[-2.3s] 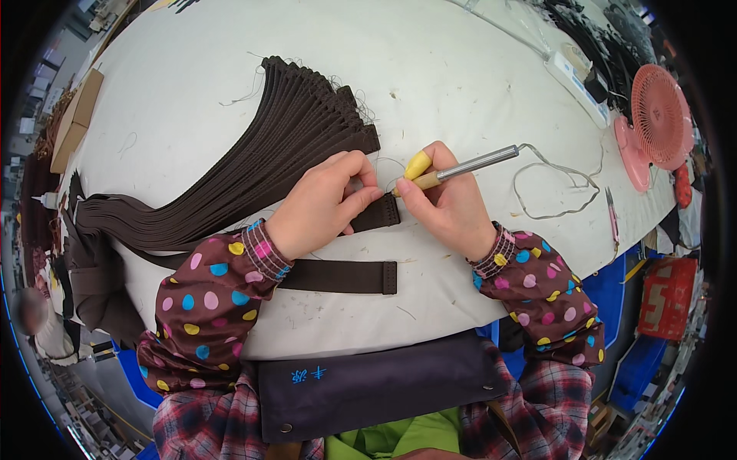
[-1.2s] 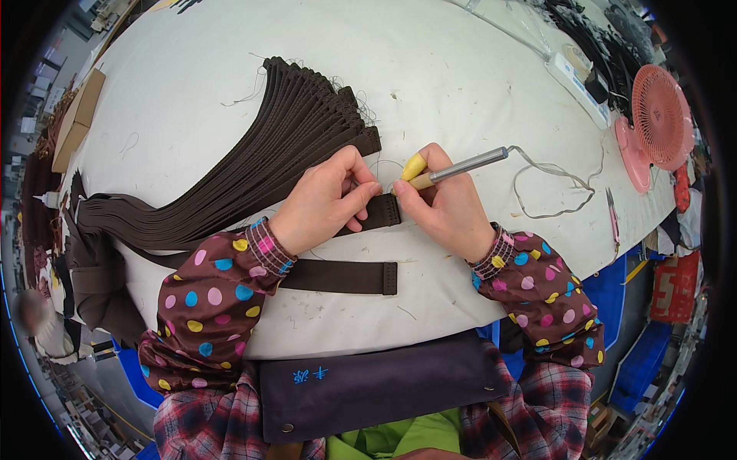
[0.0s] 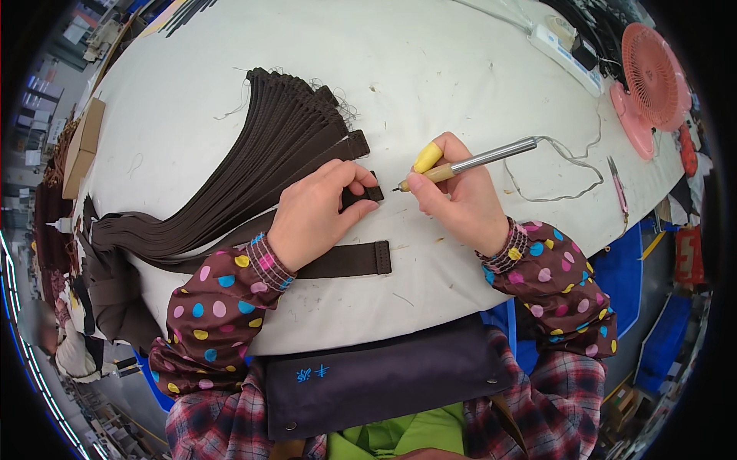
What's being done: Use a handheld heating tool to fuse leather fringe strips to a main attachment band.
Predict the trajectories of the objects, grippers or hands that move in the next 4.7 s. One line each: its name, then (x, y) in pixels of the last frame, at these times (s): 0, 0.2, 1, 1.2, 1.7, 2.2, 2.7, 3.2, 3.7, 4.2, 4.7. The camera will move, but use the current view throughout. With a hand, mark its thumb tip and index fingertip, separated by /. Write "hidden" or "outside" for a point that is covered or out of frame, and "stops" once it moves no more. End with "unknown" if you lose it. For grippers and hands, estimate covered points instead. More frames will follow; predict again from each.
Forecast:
handheld heating tool: (466, 164) (458, 166) (452, 166) (451, 166) (455, 169) (451, 173) (448, 178) (448, 177) (449, 175) (439, 175) (437, 175)
dark brown strap with folded end: (359, 194) (361, 191) (362, 196) (364, 198) (360, 209) (358, 217) stops
left hand: (370, 206)/(364, 187) (369, 205)/(364, 192) (361, 189)/(353, 186) (365, 196)/(362, 182) (362, 215)/(363, 195) (366, 211)/(371, 198) (368, 201)/(366, 197) unknown

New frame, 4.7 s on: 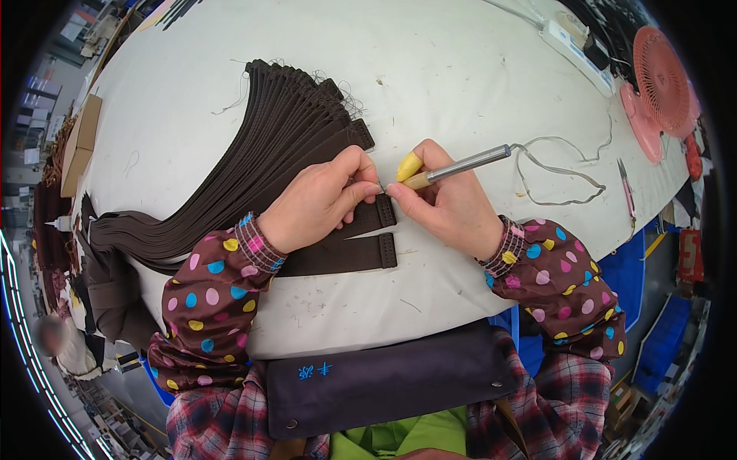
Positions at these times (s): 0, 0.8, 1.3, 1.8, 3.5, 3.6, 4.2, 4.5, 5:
handheld heating tool: (450, 171) (459, 169) (454, 167) (452, 168) (497, 144) (498, 143) (473, 134) (476, 143) (480, 135)
tied bundle of dark brown straps: (235, 185) (235, 185) (235, 185) (235, 185) (218, 205) (217, 204) (201, 217) (200, 200) (212, 175)
dark brown strap with folded end: (366, 216) (368, 218) (369, 216) (369, 217) (296, 315) stops
dark brown strap with folded end: hidden hidden hidden hidden (317, 156) (317, 156) (307, 187) (299, 198) (299, 198)
left hand: (374, 187)/(363, 185) (378, 190)/(363, 186) (377, 181)/(364, 181) (378, 181)/(363, 183) (279, 199)/(241, 148) (277, 201)/(240, 151) (310, 194)/(271, 129) (305, 137)/(284, 93) (274, 71)/(249, 60)
right hand: (391, 190)/(414, 175) (400, 186)/(418, 176) (397, 187)/(418, 173) (397, 188)/(418, 172) (440, 149)/(456, 146) (442, 148)/(457, 145) (408, 143)/(429, 138) (411, 152)/(432, 146) (422, 142)/(440, 138)

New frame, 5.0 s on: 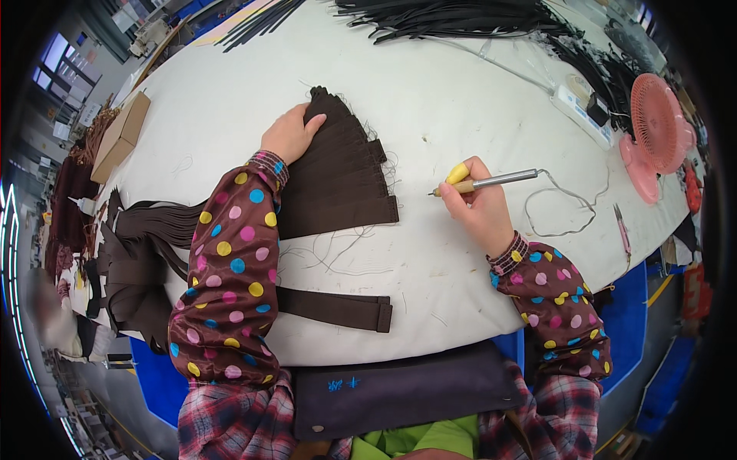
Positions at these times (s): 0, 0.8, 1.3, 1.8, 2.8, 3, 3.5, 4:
handheld heating tool: (485, 183) (478, 187) (473, 187) (475, 180) (442, 213) (426, 215) (460, 219) (431, 227)
tied bundle of dark brown straps: (251, 195) (238, 179) (235, 195) (261, 193) stops
dark brown strap with folded end: (351, 215) (351, 215) (351, 215) (389, 206) (377, 203) (380, 208) (385, 216) (394, 213)
left hand: (323, 116)/(300, 101) (337, 122)/(319, 98) (384, 228)/(384, 170) (390, 233)/(391, 191) (370, 217)/(374, 181) (377, 225)/(376, 187) (389, 237)/(385, 218) (383, 222)/(379, 216)
right hand: (441, 187)/(454, 185) (433, 192)/(448, 189) (427, 192)/(444, 187) (425, 185)/(440, 184) (414, 203)/(415, 187) (403, 211)/(403, 189) (426, 199)/(417, 188) (410, 227)/(402, 199)

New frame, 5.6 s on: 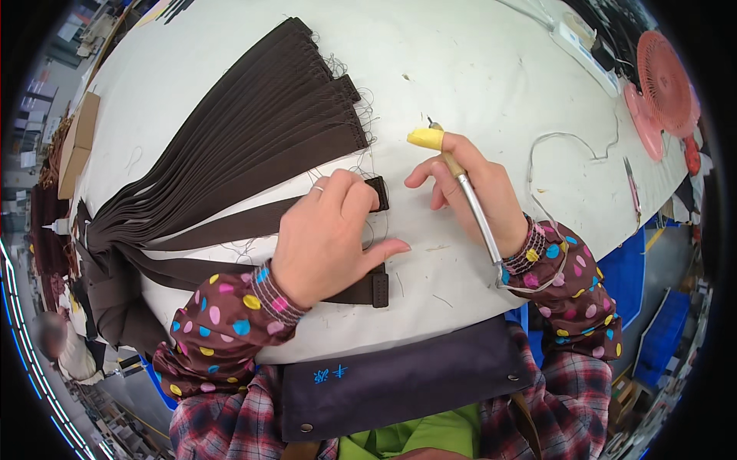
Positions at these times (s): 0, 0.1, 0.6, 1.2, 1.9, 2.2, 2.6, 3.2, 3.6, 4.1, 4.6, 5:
handheld heating tool: (469, 193) (464, 194) (463, 165) (452, 169) (451, 170) (450, 169) (449, 171) (450, 169) (449, 154) (446, 155) (450, 151) (450, 171)
dark brown strap with folded end: (366, 195) (367, 194) (367, 197) (364, 198) (361, 200) (362, 199) (363, 199) (365, 201) (361, 200) (362, 199) (352, 228) (354, 226)
left hand: (394, 246)/(365, 208) (395, 244)/(371, 213) (365, 210)/(360, 201) unknown
right hand: (430, 179)/(425, 143) (428, 176)/(420, 144) (405, 189)/(405, 177) (395, 194)/(416, 176) (393, 194)/(414, 178) (392, 195)/(412, 179) (391, 196)/(411, 180) (391, 191)/(413, 177) (391, 170)/(412, 158) (390, 170)/(411, 158) (392, 170)/(409, 163) (388, 192)/(409, 179)

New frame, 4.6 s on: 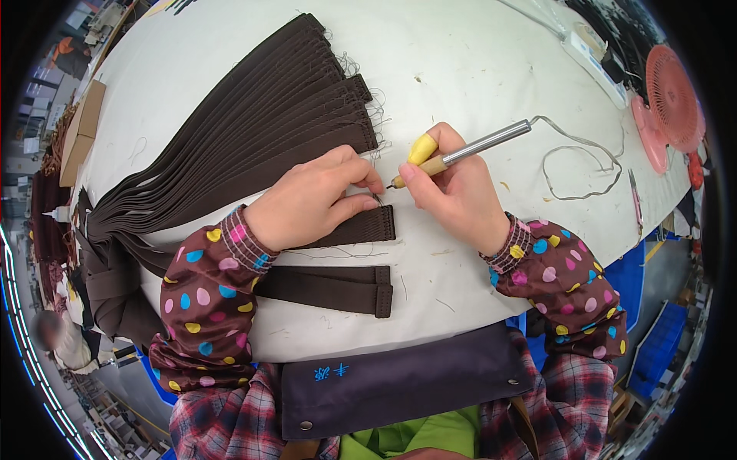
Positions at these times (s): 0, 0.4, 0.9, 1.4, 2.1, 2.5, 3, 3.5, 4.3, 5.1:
handheld heating tool: (461, 154) (459, 173) (464, 170) (461, 169) (455, 173) (453, 173) (481, 163) (477, 179) (447, 174) (455, 170)
dark brown strap with folded end: (359, 227) (361, 224) (364, 221) (363, 222) (365, 225) (365, 225) (363, 197) stops
left hand: (370, 208)/(373, 189) (371, 205)/(365, 188) (371, 197)/(364, 183) (375, 202)/(367, 186) (381, 194)/(358, 191) (380, 193)/(362, 188) (351, 218)/(337, 199) (374, 220)/(365, 198) (360, 199)/(351, 195) (373, 200)/(369, 186)
right hand: (402, 170)/(420, 164) (398, 192)/(419, 179) (403, 189)/(419, 177) (400, 188)/(419, 177) (397, 193)/(418, 177) (396, 192)/(417, 177) (416, 173)/(434, 167) (415, 195)/(433, 185) (392, 196)/(407, 183) (401, 189)/(418, 177)

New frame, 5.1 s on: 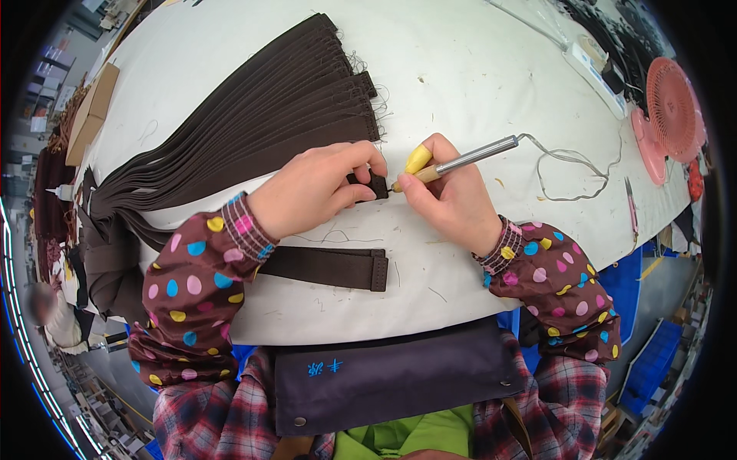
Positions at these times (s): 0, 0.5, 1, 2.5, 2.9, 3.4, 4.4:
handheld heating tool: (454, 164) (451, 167) (449, 166) (463, 153) (451, 158) (447, 160) (476, 147)
dark brown strap with folded end: (366, 187) (360, 196) (359, 195) (366, 199) (363, 197) (365, 196) (338, 263)
left hand: (373, 190)/(370, 176) (370, 188)/(366, 183) (372, 184)/(369, 176) (378, 182)/(367, 175) (370, 154)/(362, 158) (369, 152)/(361, 159) (336, 235)/(331, 220)
right hand: (401, 181)/(418, 170) (396, 185)/(415, 172) (397, 184)/(413, 173) (404, 162)/(422, 156) (395, 170)/(414, 161) (393, 171)/(413, 161) (415, 152)/(434, 146)

